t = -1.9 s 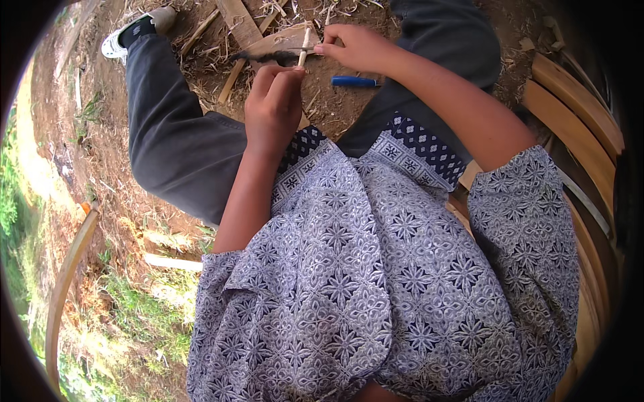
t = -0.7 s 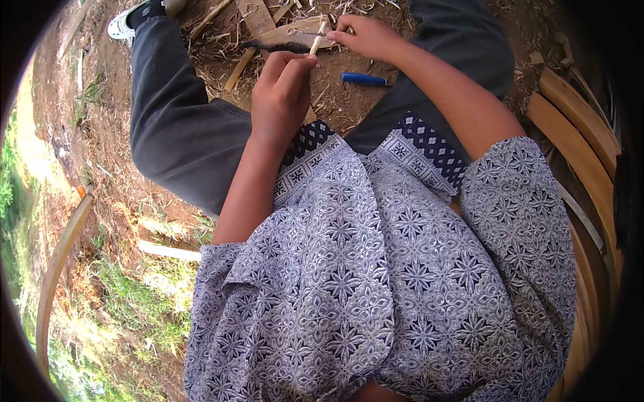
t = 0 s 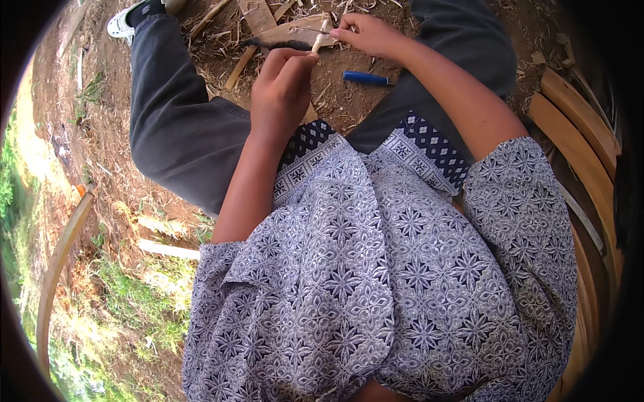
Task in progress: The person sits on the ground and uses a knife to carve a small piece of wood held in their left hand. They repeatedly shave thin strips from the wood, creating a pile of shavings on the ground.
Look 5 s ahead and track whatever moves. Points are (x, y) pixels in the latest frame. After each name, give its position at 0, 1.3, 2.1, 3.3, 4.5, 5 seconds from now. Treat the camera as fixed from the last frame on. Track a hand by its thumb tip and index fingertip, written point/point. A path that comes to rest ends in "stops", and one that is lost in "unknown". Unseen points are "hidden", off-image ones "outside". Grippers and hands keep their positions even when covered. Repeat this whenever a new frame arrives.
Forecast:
thin pale wooden stick: (319, 40) (282, 17) (295, 8) (280, 22) (284, 21) (286, 27)
curved knife with wooden handle: (328, 33) (306, 30) (319, 15) (300, 24) (315, 24) (326, 32)
left hand: (308, 65)/(314, 60) (261, 16)/(259, 14) (278, 13)/(279, 12) (261, 25)/(259, 25) (256, 28)/(255, 29) (252, 34)/(251, 37)
right hand: (328, 35)/(342, 39) (301, 40)/(301, 27) (317, 23)/(312, 12) (310, 29)/(302, 16) (310, 32)/(306, 21) (320, 33)/(323, 25)

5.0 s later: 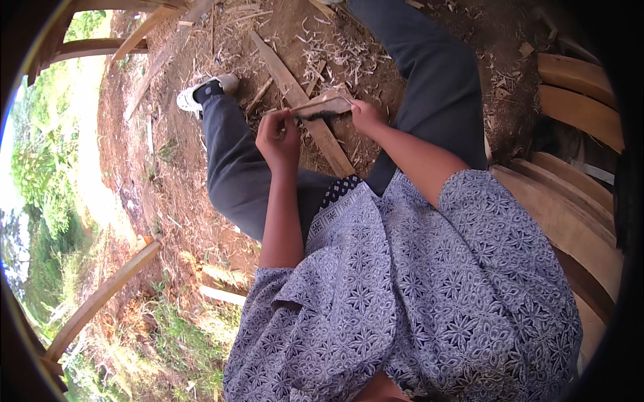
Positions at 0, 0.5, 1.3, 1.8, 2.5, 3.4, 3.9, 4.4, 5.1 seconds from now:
thin pale wooden stick: (312, 104) (275, 164) (292, 187) (291, 186) (281, 172) (313, 118) (308, 123) stops
curved knife with wooden handle: (351, 104) (339, 129) (341, 185) (353, 199) (336, 159) (355, 100) (322, 130) (318, 127) (323, 122)
left hand: (288, 112)/(287, 114) (192, 145)/(200, 129) (236, 147)/(239, 123) (216, 153)/(215, 133) (214, 147)/(210, 129) (309, 137)/(312, 128) (298, 138)/(294, 135) stops
right hand: (346, 105)/(348, 98) (323, 143)/(338, 157) (324, 201)/(342, 216) (334, 186)/(342, 203) (311, 183)/(317, 177) (351, 103)/(357, 98) (334, 143)/(324, 124) (326, 134)/(323, 128) (327, 125)/(329, 120)

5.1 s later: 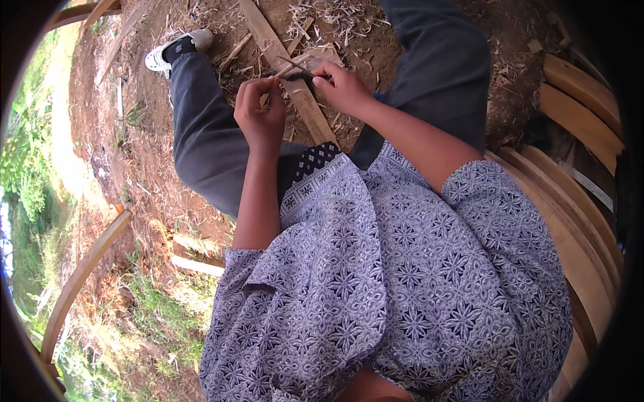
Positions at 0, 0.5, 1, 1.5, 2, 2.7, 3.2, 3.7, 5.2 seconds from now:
thin pale wooden stick: (289, 68) (299, 71) (310, 75) (325, 74) (317, 72) (320, 73) (315, 71) (323, 71) (310, 68)
curved knife with wooden handle: (310, 73) (308, 84) (330, 87) (344, 78) (344, 80) (348, 61) (337, 78) (345, 61) (327, 75)
left hand: (276, 83)/(272, 84) (292, 94)/(289, 92) (324, 110)/(323, 101) (339, 108)/(340, 101) (333, 101)/(330, 98) (334, 101)/(333, 99) (323, 98)/(326, 90) (332, 102)/(338, 93) (314, 92)/(315, 87)
right hand: (314, 77)/(316, 73) (312, 88)/(316, 86) (334, 88)/(346, 88) (348, 80)/(363, 76) (347, 82)/(370, 78) (343, 65)/(362, 63) (340, 80)/(365, 78) (345, 65)/(365, 65) (330, 77)/(351, 74)

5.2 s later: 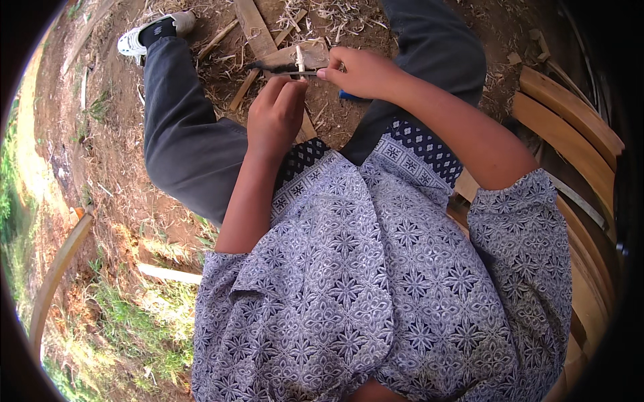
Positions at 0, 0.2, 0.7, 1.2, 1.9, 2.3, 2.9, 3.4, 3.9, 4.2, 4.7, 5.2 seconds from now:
thin pale wooden stick: (301, 65) (301, 66) (298, 62) (288, 63) (302, 61) (287, 60) (298, 62) (290, 60) (292, 60) (292, 58) (295, 55) (305, 54)
curved knife with wooden handle: (314, 73) (311, 72) (301, 62) (295, 63) (333, 55) (295, 69) (335, 58) (301, 70) (324, 50) (301, 67) (312, 59) (310, 72)
left hand: (303, 91)/(304, 85) (300, 94)/(305, 87) (297, 85)/(299, 80) (275, 83)/(274, 80) (303, 84)/(303, 82) (277, 82)/(273, 81) (296, 84)/(295, 83) (285, 80)/(280, 80) (288, 80)/(283, 80) (286, 80)/(282, 80) (285, 80)/(281, 73) (311, 85)/(293, 62)
right hand: (319, 76)/(338, 74) (315, 75)/(333, 72) (309, 62)/(324, 60) (300, 63)/(317, 64) (331, 54)/(344, 56) (301, 72)/(318, 71) (334, 57)/(348, 59) (305, 72)/(322, 70) (324, 53)/(337, 56) (305, 71)/(323, 69) (314, 62)/(327, 63) (305, 47)/(307, 54)

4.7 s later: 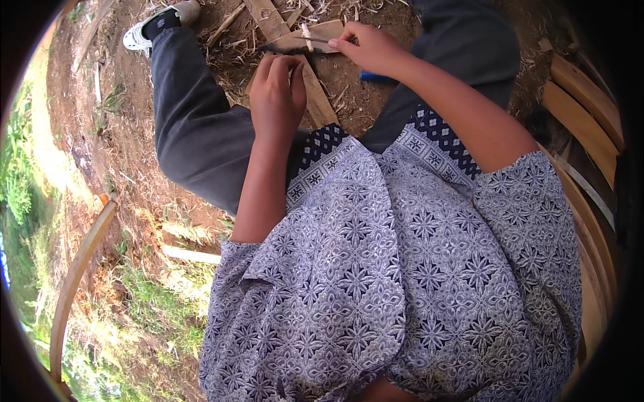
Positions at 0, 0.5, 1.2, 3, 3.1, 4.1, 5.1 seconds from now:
thin pale wooden stick: (308, 38) (319, 37) (283, 45) (311, 66) (312, 66) (305, 55) (302, 51)
curved knife with wooden handle: (327, 41) (325, 55) (306, 28) (337, 79) (336, 80) (340, 39) (310, 49)
left hand: (298, 67)/(293, 60) (328, 70)/(306, 46) (289, 49)/(281, 42) (317, 101)/(318, 98) (318, 101)/(319, 98) (304, 72)/(301, 71) (309, 69)/(300, 73)
right hand: (329, 44)/(344, 44) (317, 30)/(321, 36) (293, 36)/(300, 26) (340, 79)/(338, 72) (342, 81)/(340, 74) (337, 43)/(345, 38) (307, 53)/(320, 47)

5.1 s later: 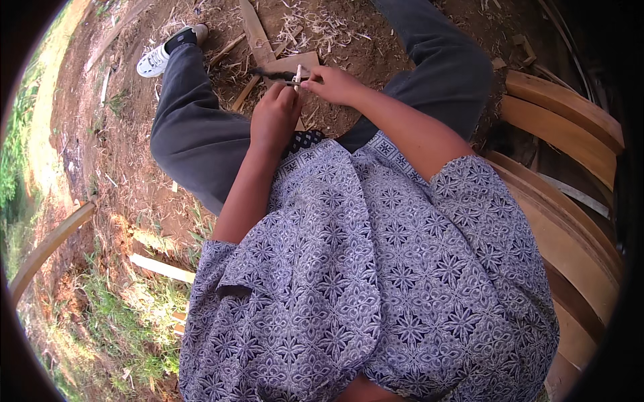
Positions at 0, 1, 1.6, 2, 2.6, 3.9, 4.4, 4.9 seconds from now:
curved knife with wooden handle: (304, 83) (306, 71) (307, 64) (297, 81) (294, 77) (295, 74) (289, 75) (314, 80)
left hand: (301, 96)/(293, 99) (284, 93)/(276, 95) (281, 89)/(275, 90) (285, 83)/(280, 83) stops
right hand: (301, 86)/(313, 84) (288, 77)/(300, 77) (304, 76)/(303, 66) (304, 89)/(304, 80) (298, 86)/(299, 79) (299, 82)/(299, 76) (303, 84)/(306, 80) (308, 86)/(311, 81)

